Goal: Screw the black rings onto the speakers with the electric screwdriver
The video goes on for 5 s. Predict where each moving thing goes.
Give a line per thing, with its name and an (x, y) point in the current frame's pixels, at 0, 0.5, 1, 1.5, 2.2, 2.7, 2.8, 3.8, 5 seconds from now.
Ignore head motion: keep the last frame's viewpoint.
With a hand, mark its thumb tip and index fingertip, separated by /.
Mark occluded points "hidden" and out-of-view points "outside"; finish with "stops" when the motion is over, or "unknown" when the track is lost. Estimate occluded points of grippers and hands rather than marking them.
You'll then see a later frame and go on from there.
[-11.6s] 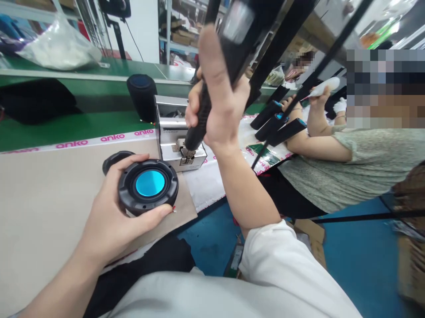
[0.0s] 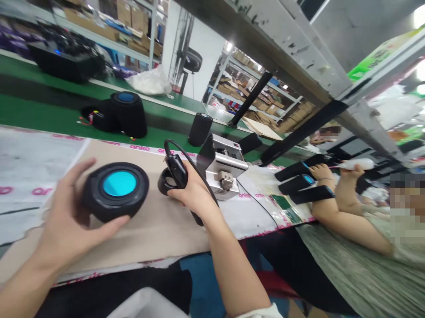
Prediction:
black electric screwdriver: (183, 179) (185, 207) (187, 211) (187, 217) (200, 210) (190, 214) (198, 212) (177, 183) (219, 216)
black speaker with blue center: (116, 192) (118, 192) (110, 190) (105, 190) (105, 202) (101, 205) (100, 206) (137, 203) (131, 202)
black plastic ring: (170, 181) (180, 213) (184, 221) (184, 223) (184, 232) (184, 232) (184, 232) (138, 200) (188, 199)
left hand: (132, 213)/(94, 157) (133, 208)/(83, 159) (135, 208)/(96, 154) (132, 214)/(87, 152) (139, 230)/(78, 170) unknown
right hand: (169, 192)/(174, 161) (179, 223)/(184, 200) (178, 236)/(184, 203) (184, 237)/(182, 208) (184, 237)/(191, 199) (186, 246)/(182, 203) (189, 244)/(187, 200) (143, 224)/(167, 170) (188, 218)/(205, 186)

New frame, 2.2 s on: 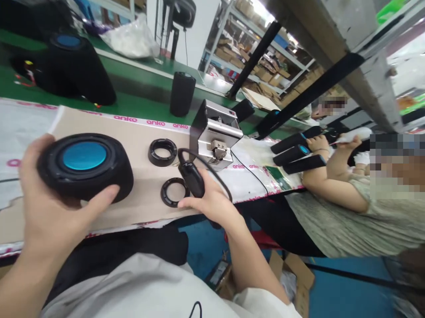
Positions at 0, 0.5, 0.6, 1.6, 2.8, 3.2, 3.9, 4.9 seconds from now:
black electric screwdriver: (193, 178) (182, 182) (191, 180) (154, 138) (206, 175) (180, 190) (217, 177) (189, 163)
black speaker with blue center: (86, 168) (84, 172) (83, 173) (121, 169) (115, 168) (135, 175) (150, 179) (150, 175)
black plastic ring: (175, 193) (175, 193) (175, 193) (107, 154) (172, 160) (165, 158) (188, 158) (148, 173)
right hand: (177, 202)/(183, 168) (179, 209)/(174, 172) (182, 207)/(179, 169) (117, 179)/(143, 125) (171, 176)/(193, 149) (172, 166)/(179, 159) (190, 172)/(208, 152) (154, 197)/(167, 143)

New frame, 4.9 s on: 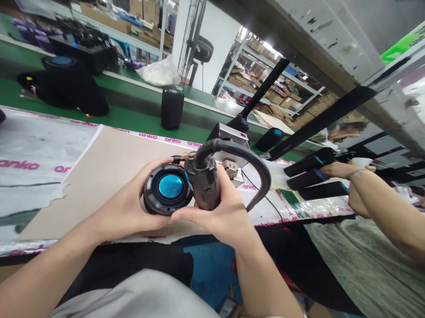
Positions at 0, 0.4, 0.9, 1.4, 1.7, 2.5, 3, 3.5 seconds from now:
black electric screwdriver: (205, 183) (199, 186) (236, 188) (346, 150) (298, 131) (302, 121) (279, 123) (312, 131)
black speaker with blue center: (168, 190) (166, 191) (167, 190) (187, 185) (198, 185) stops
black plastic ring: (168, 188) (166, 189) (167, 188) (187, 184) (198, 182) stops
left hand: (181, 211)/(175, 160) (178, 213)/(166, 153) (186, 203)/(174, 165) (197, 198)/(189, 164) (211, 195)/(200, 164) (216, 193)/(207, 163) (216, 195)/(209, 163) (212, 197)/(206, 163)
right hand: (171, 212)/(187, 163) (170, 213)/(182, 171) (211, 183)/(223, 162) (361, 134)/(307, 140) (281, 122)/(275, 135) (356, 66)/(272, 116) unknown

